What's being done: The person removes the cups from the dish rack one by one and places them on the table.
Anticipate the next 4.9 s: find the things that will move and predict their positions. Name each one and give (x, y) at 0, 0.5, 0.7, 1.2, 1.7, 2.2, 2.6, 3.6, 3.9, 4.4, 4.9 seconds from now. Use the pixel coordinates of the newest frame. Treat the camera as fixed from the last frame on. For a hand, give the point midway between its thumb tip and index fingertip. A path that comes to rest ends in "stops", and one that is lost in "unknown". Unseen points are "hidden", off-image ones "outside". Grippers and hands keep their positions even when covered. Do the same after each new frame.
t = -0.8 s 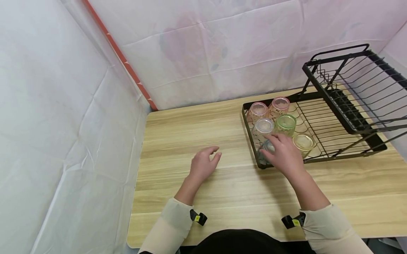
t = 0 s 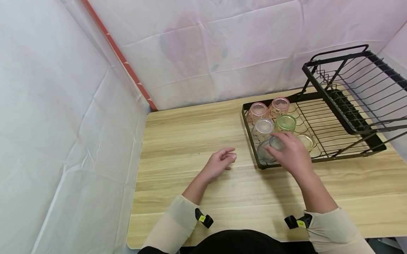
blue glass cup: (270, 150) (262, 147) (254, 150) (245, 152) (237, 155) (233, 157) (222, 154) (166, 142) (158, 139) (154, 140) (152, 142)
yellow glass cup: (305, 144) (305, 144) (305, 144) (305, 144) (305, 144) (305, 144) (305, 144) (305, 144) (305, 144) (295, 144) (294, 143)
left hand: (242, 153) (247, 152) (247, 151) (242, 151) (233, 148) (239, 149) (234, 149) (176, 140) (169, 137) (164, 137) (175, 134)
right hand: (277, 141) (277, 138) (273, 139) (262, 144) (246, 156) (245, 152) (248, 150) (299, 142) (302, 142) (302, 141) (300, 139)

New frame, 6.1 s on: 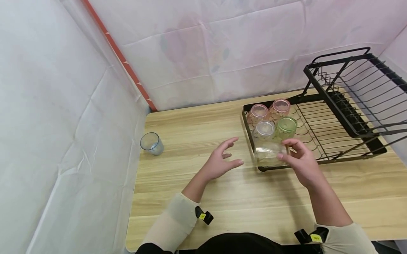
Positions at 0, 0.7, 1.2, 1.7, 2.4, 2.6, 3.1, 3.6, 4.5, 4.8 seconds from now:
yellow glass cup: (271, 154) (265, 157) (261, 159) (253, 158) (220, 150) (212, 148) (190, 141) (174, 140) stops
clear glass cup: (263, 131) (263, 131) (263, 131) (263, 131) (263, 131) (263, 131) (262, 131) (262, 131) (264, 134) (272, 132)
left hand: (249, 150) (264, 154) (262, 151) (263, 154) (234, 151) (226, 149) (203, 140) (186, 136) (188, 133) (198, 133)
right hand: (288, 151) (280, 155) (266, 162) (264, 158) (273, 140) (270, 135) (265, 133) (264, 132) (273, 130) (282, 127)

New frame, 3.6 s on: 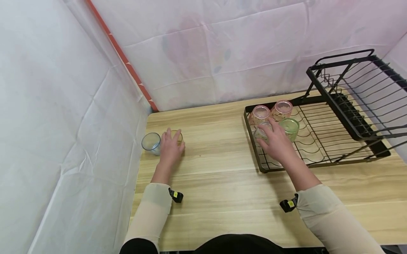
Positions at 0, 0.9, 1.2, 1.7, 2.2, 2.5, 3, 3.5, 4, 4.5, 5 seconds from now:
clear glass cup: (263, 133) (266, 135) (274, 133) (272, 141) (265, 151) (259, 155) (258, 156) (256, 155) stops
left hand: (187, 136) (189, 134) (200, 134) (222, 138) (241, 150) (253, 156) (256, 156) (255, 163) (252, 164) stops
right hand: (266, 133) (274, 131) (284, 129) (290, 134) (283, 145) (279, 148) (277, 150) (275, 151) (273, 153) stops

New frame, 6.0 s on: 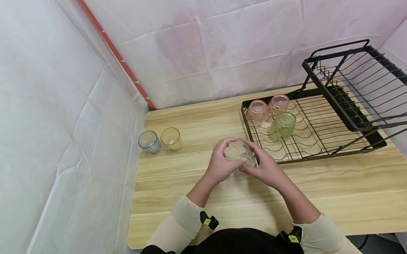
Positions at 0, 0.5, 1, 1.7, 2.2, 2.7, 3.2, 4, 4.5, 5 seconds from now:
clear glass cup: (240, 153) (223, 147) (204, 140) (196, 136) stops
green glass cup: (283, 125) (283, 125) (283, 124) (281, 123) (281, 124) (281, 127) (278, 133) (255, 150) (251, 151) (246, 154)
left hand: (249, 150) (237, 147) (217, 140) (210, 135) (208, 134) (210, 131) (228, 136) (254, 146) (252, 146) (249, 143)
right hand: (249, 155) (261, 144) (291, 122) (284, 120) (287, 121) (291, 122) (294, 125) (273, 146) (266, 146) (250, 157)

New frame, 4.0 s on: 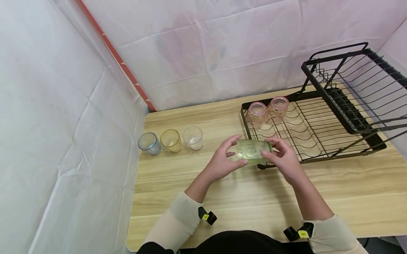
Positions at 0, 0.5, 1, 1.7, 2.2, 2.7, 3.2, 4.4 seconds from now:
green glass cup: (254, 152) (250, 153) (245, 156) (242, 156) (228, 145) (223, 139) (220, 134) (219, 132)
left hand: (253, 148) (251, 148) (248, 145) (255, 152) (245, 147) (237, 141) (235, 133) (235, 130)
right hand: (272, 148) (265, 148) (249, 159) (250, 157) (255, 154) (260, 149) (265, 120) (266, 115)

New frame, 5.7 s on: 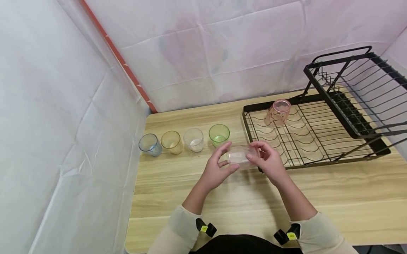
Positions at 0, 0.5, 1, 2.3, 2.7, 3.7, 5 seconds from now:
pink glass cup: (242, 157) (239, 162) (238, 165) (190, 163) (168, 163) (160, 160) (160, 159)
pink glass cup: (279, 112) (279, 112) (279, 112) (279, 112) (279, 112) (274, 112) (268, 131)
left hand: (242, 154) (238, 154) (238, 156) (205, 161) (181, 159) (171, 155) (174, 154)
right hand: (256, 151) (244, 164) (244, 164) (258, 143) (273, 126) (281, 105) (286, 127)

